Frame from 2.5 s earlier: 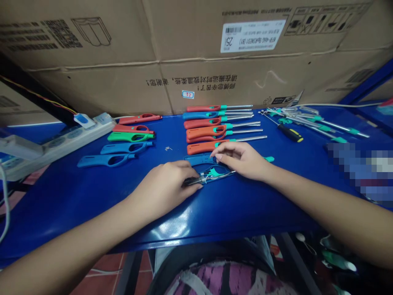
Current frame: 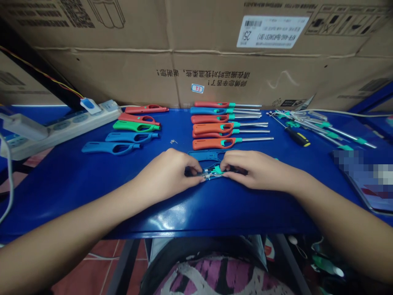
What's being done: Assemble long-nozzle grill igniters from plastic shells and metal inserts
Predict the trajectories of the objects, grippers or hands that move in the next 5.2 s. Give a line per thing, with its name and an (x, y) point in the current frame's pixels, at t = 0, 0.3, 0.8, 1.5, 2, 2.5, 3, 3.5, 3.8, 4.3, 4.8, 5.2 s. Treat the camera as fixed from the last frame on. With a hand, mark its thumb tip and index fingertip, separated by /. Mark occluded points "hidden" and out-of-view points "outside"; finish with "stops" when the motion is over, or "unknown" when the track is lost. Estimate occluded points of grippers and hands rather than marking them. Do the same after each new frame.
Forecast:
blue igniter body with metal nozzle: (214, 171) (217, 171) (218, 171) (219, 171) (220, 170) (224, 170) (220, 172) (221, 171) (221, 172) (221, 173) (219, 168) (220, 160)
blue plastic shell half: (208, 155) (208, 155) (208, 155) (208, 155) (208, 155) (220, 152) (222, 158) (216, 169) (216, 168) (217, 169) (216, 164) (218, 158)
left hand: (202, 179)/(203, 176) (211, 179)/(213, 176) (210, 180)/(217, 176) (208, 179)/(218, 176) (210, 180)/(219, 175) (213, 176)/(221, 166) (210, 168)/(212, 154) (204, 177)/(206, 166) (204, 176)/(208, 165) (204, 177)/(206, 169) (206, 172)/(208, 162) (209, 167)/(208, 158)
right hand: (225, 175)/(224, 175) (225, 173)/(224, 174) (230, 172)/(225, 174) (234, 170)/(227, 174) (235, 168)/(228, 171) (235, 156)/(232, 155) (230, 166)/(221, 151) (224, 176)/(217, 164) (225, 176)/(218, 165) (225, 177)/(218, 164) (227, 171)/(223, 165) (229, 161)/(228, 160)

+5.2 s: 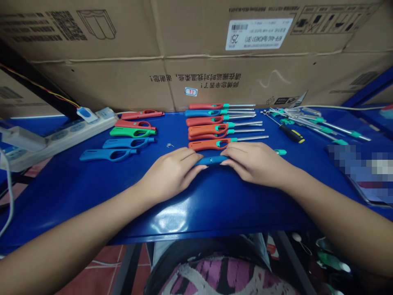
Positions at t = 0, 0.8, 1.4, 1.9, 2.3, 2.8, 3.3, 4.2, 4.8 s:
blue igniter body with metal nozzle: (216, 161) (217, 164) (216, 158) (207, 154) (206, 155) (209, 158) (211, 164) (214, 167) (229, 164)
left hand: (205, 168)/(204, 160) (207, 172)/(206, 164) (203, 168)/(204, 159) (196, 162)/(198, 156) (193, 162)/(195, 154) (201, 166)/(204, 157) (201, 172)/(206, 163) (205, 175)/(210, 163) (202, 173)/(208, 159)
right hand: (224, 162)/(224, 161) (221, 167)/(217, 163) (228, 160)/(221, 160) (235, 152)/(231, 140) (236, 148)/(234, 150) (224, 159)/(215, 154) (226, 162)/(216, 162) (222, 166)/(221, 165) (275, 135)/(281, 131)

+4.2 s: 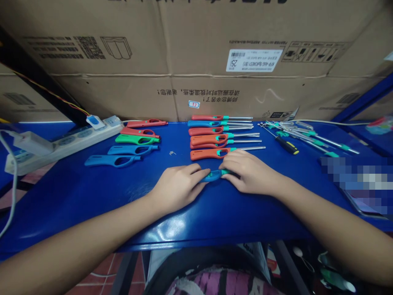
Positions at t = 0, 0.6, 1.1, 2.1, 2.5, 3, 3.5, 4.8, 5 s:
blue igniter body with metal nozzle: (215, 175) (229, 172) (233, 179) (232, 179) (235, 177) (235, 177) (235, 177) (222, 177) (223, 177)
black and yellow screwdriver: (286, 144) (282, 139) (265, 110) (230, 136) (242, 138) (244, 138) (251, 139) (221, 143) (228, 138)
left hand: (206, 183)/(210, 171) (203, 181)/(209, 167) (204, 185)/(212, 173) (212, 188)/(218, 173) (200, 155)/(208, 159) (202, 155)/(203, 157) (210, 174)/(209, 171) (214, 184)/(213, 180) (216, 191)/(215, 170)
right hand: (223, 174)/(221, 173) (271, 146)/(277, 143) (278, 107)/(271, 107) (242, 127)/(236, 132) (251, 129)/(246, 134) (251, 130)/(245, 136) (256, 127)/(251, 134) (215, 163)/(223, 119) (219, 157)/(230, 117)

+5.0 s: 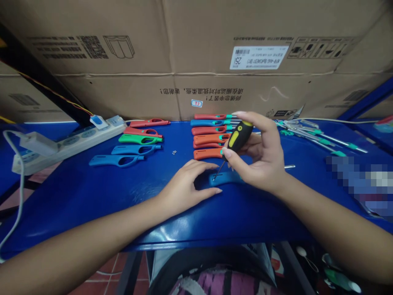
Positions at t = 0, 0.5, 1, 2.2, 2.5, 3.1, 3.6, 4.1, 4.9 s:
black and yellow screwdriver: (238, 138) (231, 145) (228, 151) (225, 150) (223, 147) (224, 147) (229, 146) (228, 146) (227, 149)
left hand: (220, 191)/(219, 170) (215, 188)/(219, 174) (214, 187)/(216, 179) (215, 187)/(218, 178) stops
right hand: (225, 157)/(237, 116) (220, 164)/(229, 126) (223, 170)/(223, 132) (221, 167)/(219, 133) (222, 164)/(217, 129) (223, 159)/(217, 125) (223, 158)/(219, 131) (230, 154)/(217, 129) (225, 159)/(215, 132)

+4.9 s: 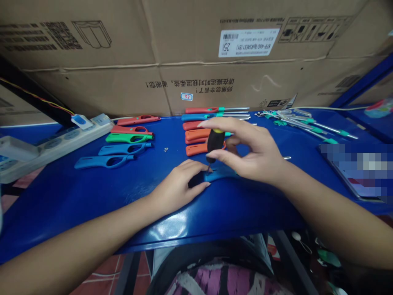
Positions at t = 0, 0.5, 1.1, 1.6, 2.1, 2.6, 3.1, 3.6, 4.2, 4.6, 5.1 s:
blue igniter body with metal nozzle: (225, 172) (225, 172) (225, 172) (223, 172) (224, 172) (226, 171) (227, 172) (227, 172) (227, 172) (220, 174) (217, 174)
black and yellow screwdriver: (215, 143) (215, 141) (228, 142) (216, 152) (218, 149) (218, 147) (225, 147) (217, 144) (222, 146) (217, 153) (208, 158)
right hand: (213, 154)/(201, 125) (220, 143)/(205, 124) (214, 155)/(217, 130) (220, 161)/(200, 140) (220, 155)/(204, 133) (225, 146)/(205, 131) (220, 151)/(206, 133) (226, 143)/(204, 124) (222, 143)/(207, 129) (215, 158)/(201, 140) (214, 165)/(194, 145)

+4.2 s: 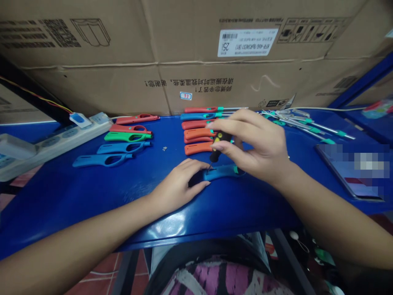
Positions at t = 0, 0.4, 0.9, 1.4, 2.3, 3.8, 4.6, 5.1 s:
blue igniter body with metal nozzle: (225, 171) (219, 173) (216, 173) (220, 172) (222, 173) (222, 172) (218, 174) (218, 174)
black and yellow screwdriver: (219, 145) (214, 152) (205, 156) (211, 151) (214, 146) (212, 151) (220, 149) (216, 147)
right hand: (219, 141)/(205, 127) (213, 156)/(198, 139) (211, 164)/(192, 143) (215, 153)/(195, 136) (207, 158)/(197, 135) (221, 151)/(195, 139) (206, 159)/(205, 139) (205, 157)/(200, 136)

